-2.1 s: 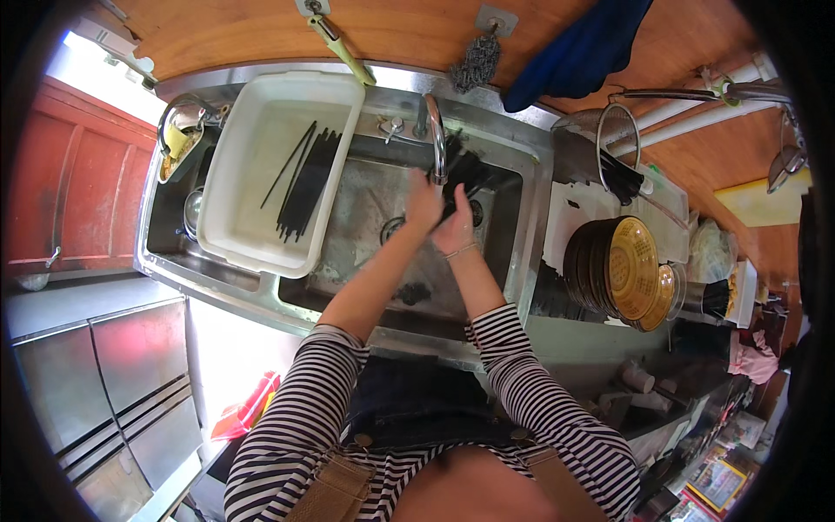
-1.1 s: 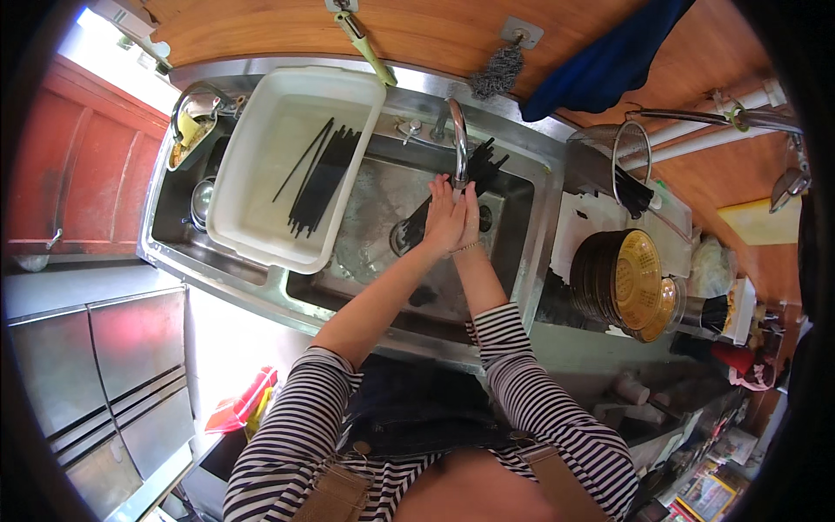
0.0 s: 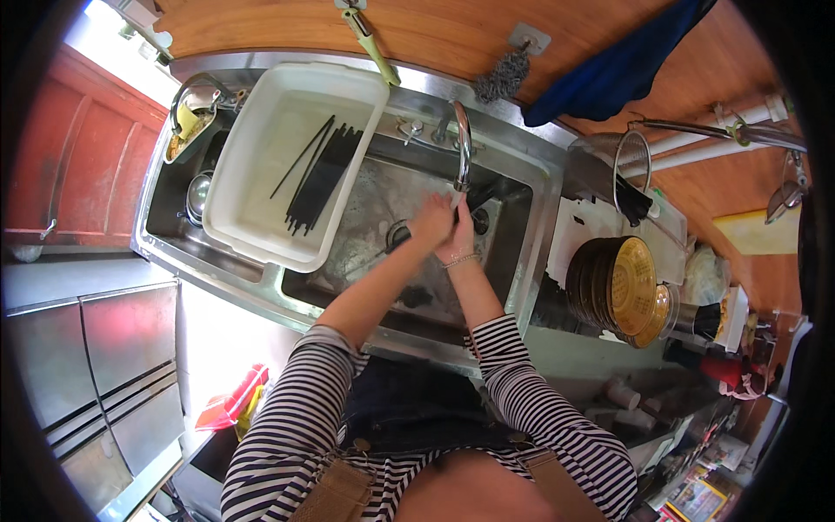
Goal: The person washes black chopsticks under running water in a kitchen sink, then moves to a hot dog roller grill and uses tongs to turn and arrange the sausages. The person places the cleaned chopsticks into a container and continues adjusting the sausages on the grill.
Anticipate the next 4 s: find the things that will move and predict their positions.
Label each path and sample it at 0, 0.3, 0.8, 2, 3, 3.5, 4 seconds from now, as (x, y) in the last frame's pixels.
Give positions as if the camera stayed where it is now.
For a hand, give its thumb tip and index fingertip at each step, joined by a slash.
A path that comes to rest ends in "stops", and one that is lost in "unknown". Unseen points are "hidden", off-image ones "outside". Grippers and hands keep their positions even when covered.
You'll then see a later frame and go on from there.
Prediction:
bundle of black chopsticks: (450, 214) (425, 207) (447, 194) (444, 200) (427, 220) (439, 208) (441, 229)
left hand: (446, 195)/(443, 191) (439, 194)/(434, 186) (444, 192)/(438, 187) (391, 205)/(406, 203) (430, 255)/(428, 255) (432, 244)/(410, 223) (434, 246)/(435, 240)
right hand: (461, 198)/(439, 193) (456, 195)/(430, 187) (459, 192)/(436, 183) (448, 184)/(444, 187) (426, 206)/(419, 196) (456, 183)/(454, 179) (466, 200)/(446, 188)

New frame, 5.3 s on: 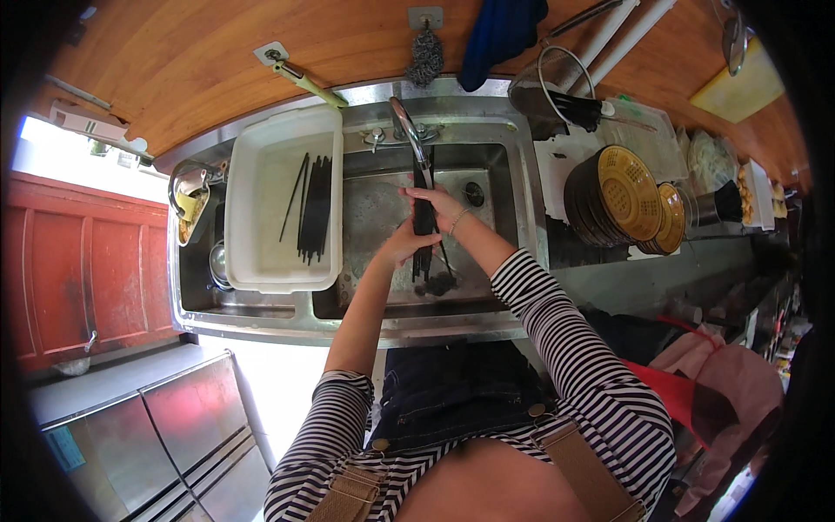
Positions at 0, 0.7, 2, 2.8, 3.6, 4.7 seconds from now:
bundle of black chopsticks: (424, 214) (432, 189) (440, 176) (405, 211) (424, 205) (413, 223)
left hand: (438, 234)/(437, 223) (420, 184)/(411, 189) (413, 181)/(426, 184) (412, 232)/(406, 228) (426, 230)/(412, 221) (423, 242)/(424, 232)
right hand: (413, 185)/(408, 183) (436, 173)/(413, 182) (433, 162)/(435, 177) (421, 160)/(415, 167) (430, 176)/(423, 178) (406, 192)/(402, 188)

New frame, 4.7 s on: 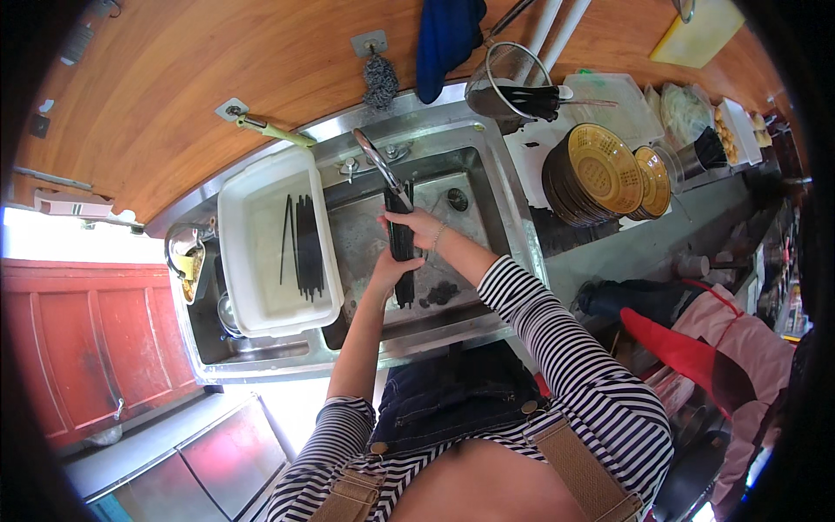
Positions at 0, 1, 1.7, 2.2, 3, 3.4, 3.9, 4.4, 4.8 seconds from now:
bundle of black chopsticks: (402, 243) (404, 212) (407, 207) (398, 199) (387, 219) (401, 208) (428, 201) (467, 247) (479, 260)
left hand: (416, 259)/(415, 249) (391, 191)/(388, 197) (391, 194)/(396, 197) (383, 183)/(397, 185) (352, 189)/(352, 190) (340, 170)/(339, 172) (402, 236)/(415, 231) (405, 263)/(409, 258) (443, 292)/(448, 270)
right hand: (389, 215)/(384, 211) (413, 185)/(395, 190) (396, 197)/(385, 198) (392, 192)/(385, 191) (388, 191)/(384, 192) (405, 174)/(401, 180) (426, 184)/(422, 187) (461, 232)/(461, 233) (471, 243)/(472, 243)

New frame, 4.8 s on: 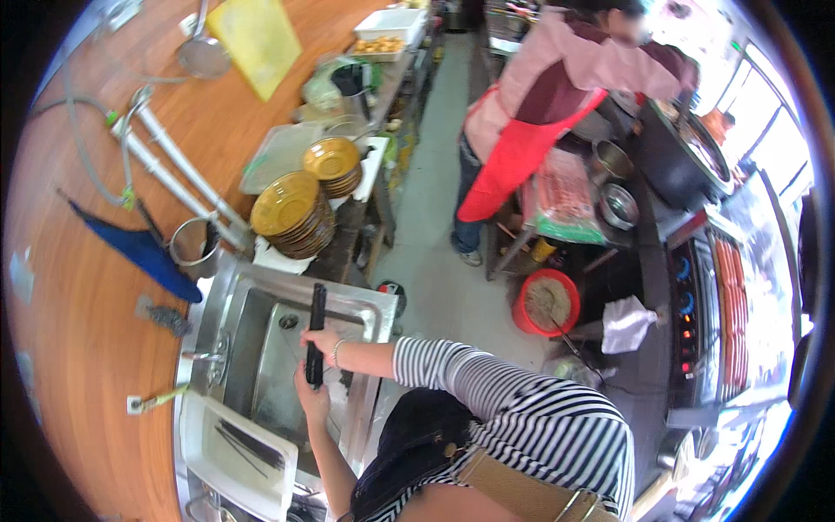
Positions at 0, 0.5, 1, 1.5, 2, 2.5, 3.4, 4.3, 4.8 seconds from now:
bundle of black chopsticks: (316, 335) (277, 365) (292, 207) (330, 82) (346, 85) stops
left hand: (320, 375)/(304, 362) (294, 386)/(283, 392) (297, 232)/(277, 240) (313, 80)/(309, 82) (335, 87)/(339, 81) (356, 78)/(351, 64) (250, 456)/(245, 462) (267, 449)/(265, 448) (244, 456)/(246, 450)
right hand: (301, 334)/(302, 333) (328, 327)/(325, 316) (510, 309)/(509, 313) (529, 327)/(525, 331) (536, 332)/(532, 335) (531, 313)/(527, 317) (464, 264)/(465, 268) (482, 331)/(481, 334) (485, 332)/(484, 334)

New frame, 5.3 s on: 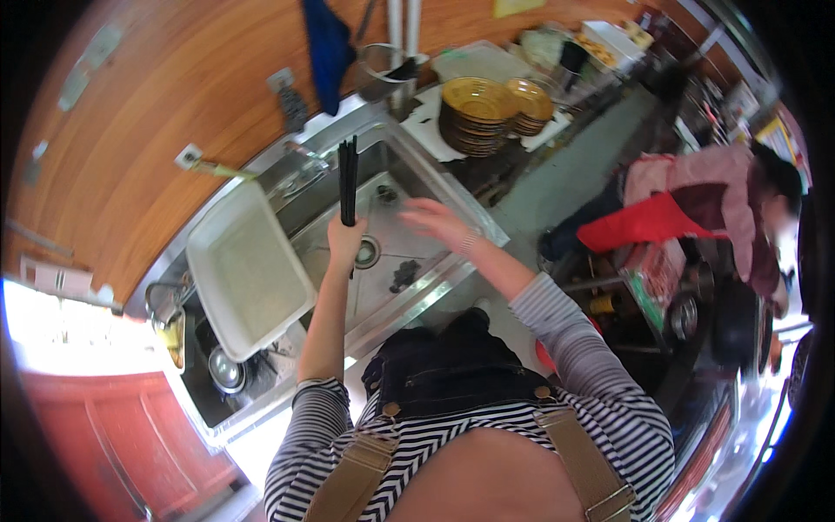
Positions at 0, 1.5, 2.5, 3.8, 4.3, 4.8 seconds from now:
bundle of black chopsticks: (348, 200) (473, 249) (441, 281) (399, 215) (345, 208) (331, 194)
left hand: (366, 218)/(356, 218) (460, 272)/(449, 258) (409, 279)/(404, 275) (380, 218)/(367, 217) (319, 244)/(331, 233) (307, 206)/(318, 199)
right hand: (413, 216)/(406, 205) (481, 221)/(477, 229) (440, 272)/(438, 272) (410, 232)/(383, 224) (326, 223)/(328, 235) (331, 209)/(315, 208)

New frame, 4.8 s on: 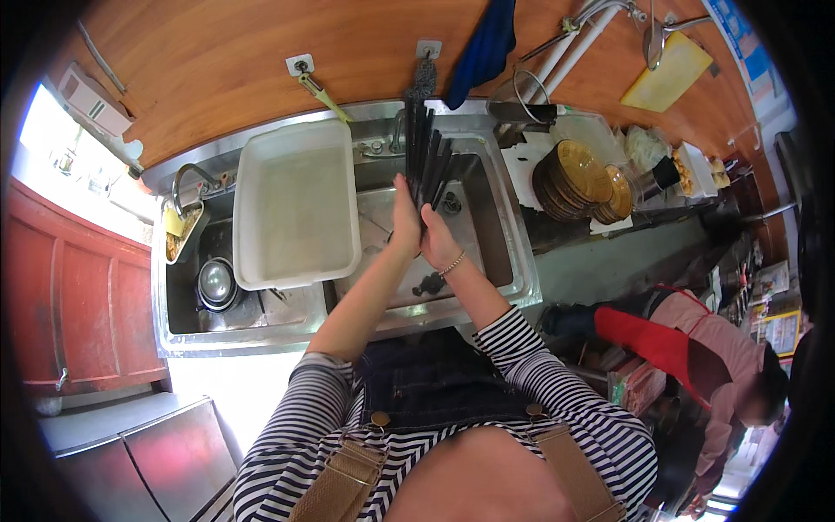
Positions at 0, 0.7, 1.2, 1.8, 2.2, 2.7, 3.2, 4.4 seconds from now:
bundle of black chopsticks: (423, 180) (417, 222) (431, 239) (413, 211) (432, 210) (431, 202) (424, 197) (412, 188)
left hand: (396, 180)/(404, 176) (395, 237)/(403, 222) (425, 249)/(421, 242) (408, 215)/(394, 205) (410, 233)/(410, 221) (381, 226)/(392, 222) (400, 198)/(409, 189) (382, 203)/(395, 200)
right hand: (425, 197)/(406, 187) (406, 219)/(404, 231) (448, 237)/(433, 244) (428, 213)/(402, 208) (419, 201)/(416, 206) (409, 201)/(410, 211) (415, 216)/(402, 203) (395, 213)/(384, 208)

